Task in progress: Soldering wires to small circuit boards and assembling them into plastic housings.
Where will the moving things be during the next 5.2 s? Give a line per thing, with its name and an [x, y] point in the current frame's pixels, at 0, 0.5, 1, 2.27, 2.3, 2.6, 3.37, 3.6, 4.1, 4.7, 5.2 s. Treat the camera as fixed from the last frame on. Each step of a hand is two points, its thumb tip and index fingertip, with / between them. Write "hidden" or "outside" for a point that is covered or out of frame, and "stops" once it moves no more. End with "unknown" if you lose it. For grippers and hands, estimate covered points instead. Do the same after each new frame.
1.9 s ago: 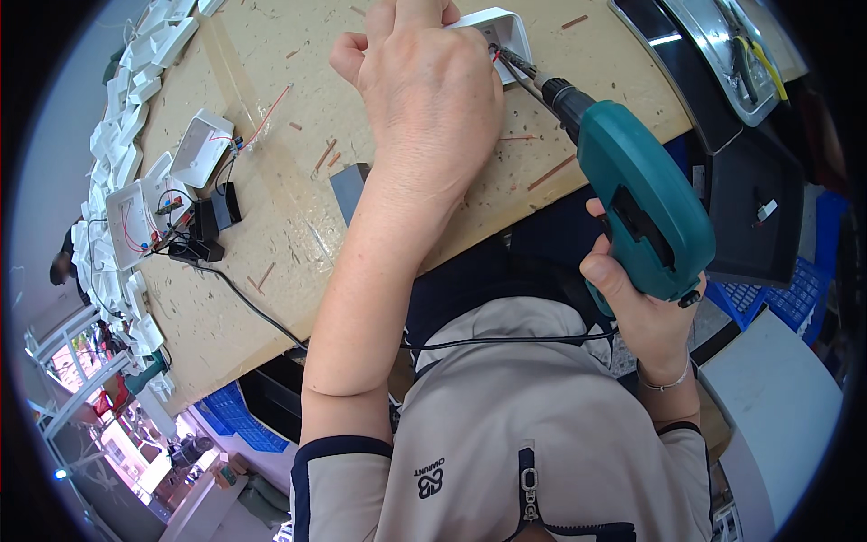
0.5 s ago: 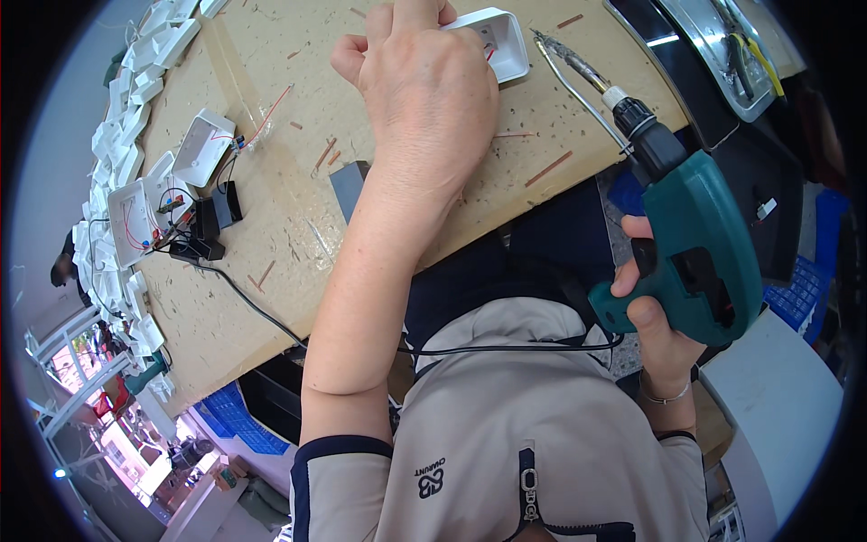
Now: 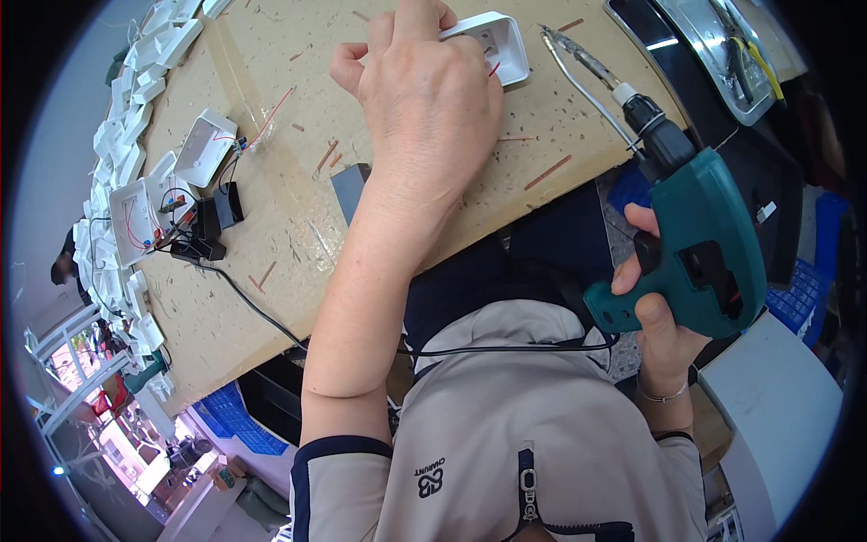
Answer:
teal soldering gun: [691, 228] [697, 206] [692, 195] [659, 218] [659, 218] [654, 202] [652, 185] [655, 180] [652, 167] stops
white plastic housing: [480, 49] [468, 55] [458, 53] [465, 51] [465, 51] [471, 51] stops
left hand: [481, 64]/[470, 65] [481, 94]/[483, 72] [498, 97]/[506, 76] [474, 62]/[472, 57] [474, 61]/[471, 56] [472, 58]/[470, 55] [470, 56]/[466, 57] [477, 56]/[476, 58] [480, 27]/[478, 27] [480, 47]/[480, 44] [489, 34]/[488, 34]
right hand: [643, 299]/[683, 192] [654, 286]/[673, 173] [654, 273]/[665, 167] [617, 290]/[634, 205] [615, 289]/[632, 205] [606, 277]/[628, 192] [604, 259]/[628, 174] [607, 252]/[627, 170] [610, 238]/[625, 182] [612, 238]/[630, 188] [614, 237]/[633, 180]

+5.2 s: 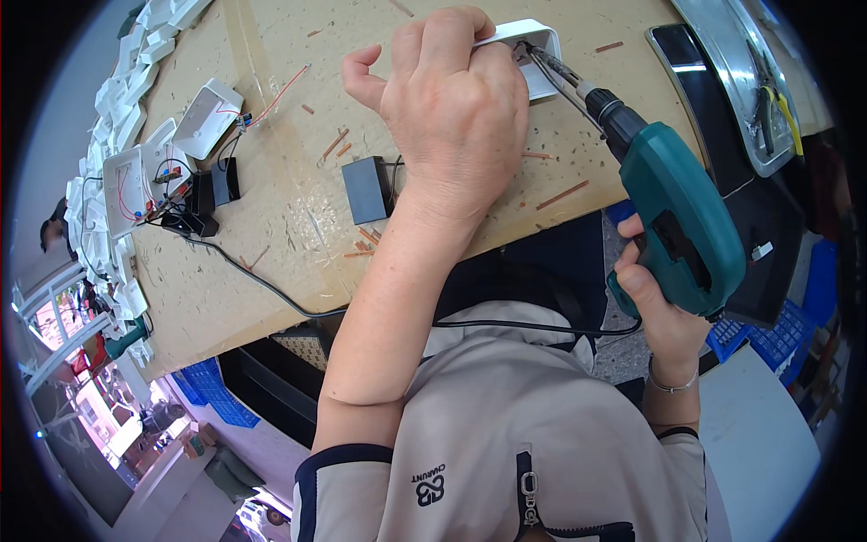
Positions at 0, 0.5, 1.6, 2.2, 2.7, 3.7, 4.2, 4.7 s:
teal soldering gun: [672, 203] [674, 210] [677, 234] [719, 253] [717, 247] [739, 175] [711, 128] [707, 125]
white plastic housing: [504, 56] [506, 56] [502, 58] [499, 61] [85, 277] [174, 268] stops
black battery with wires: [367, 190] [367, 190] [367, 190] [367, 190] [186, 207] [193, 315] stops
white plastic housing: hidden hidden hidden hidden hidden outside outside [411, 39]
left hand: [527, 43]/[527, 44] [514, 31]/[515, 26] [519, 42]/[517, 43] [495, 95]/[459, 31] [95, 280]/[100, 225] outside outside [393, 35]/outside
right hand: [617, 271]/[645, 216] [613, 274]/[640, 219] [623, 299]/[656, 214] [672, 318]/[693, 224] [688, 314]/[687, 219] [734, 268]/[695, 149] [712, 197]/[664, 114] [701, 187]/[659, 104]

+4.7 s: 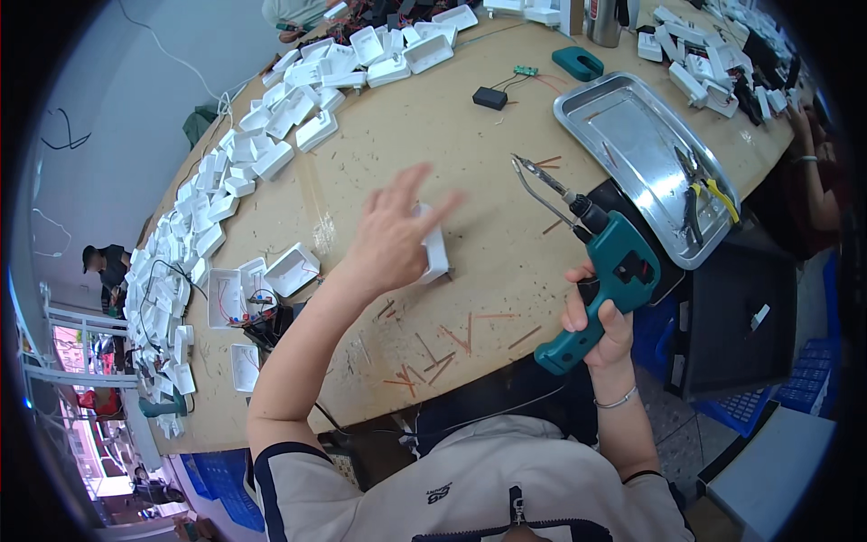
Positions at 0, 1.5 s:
white plastic housing: [431, 247] [487, 281]
black battery wired to green circuit board: [490, 98] [404, 171]
left hand: [421, 237]/[439, 190] [420, 166]/[404, 150]

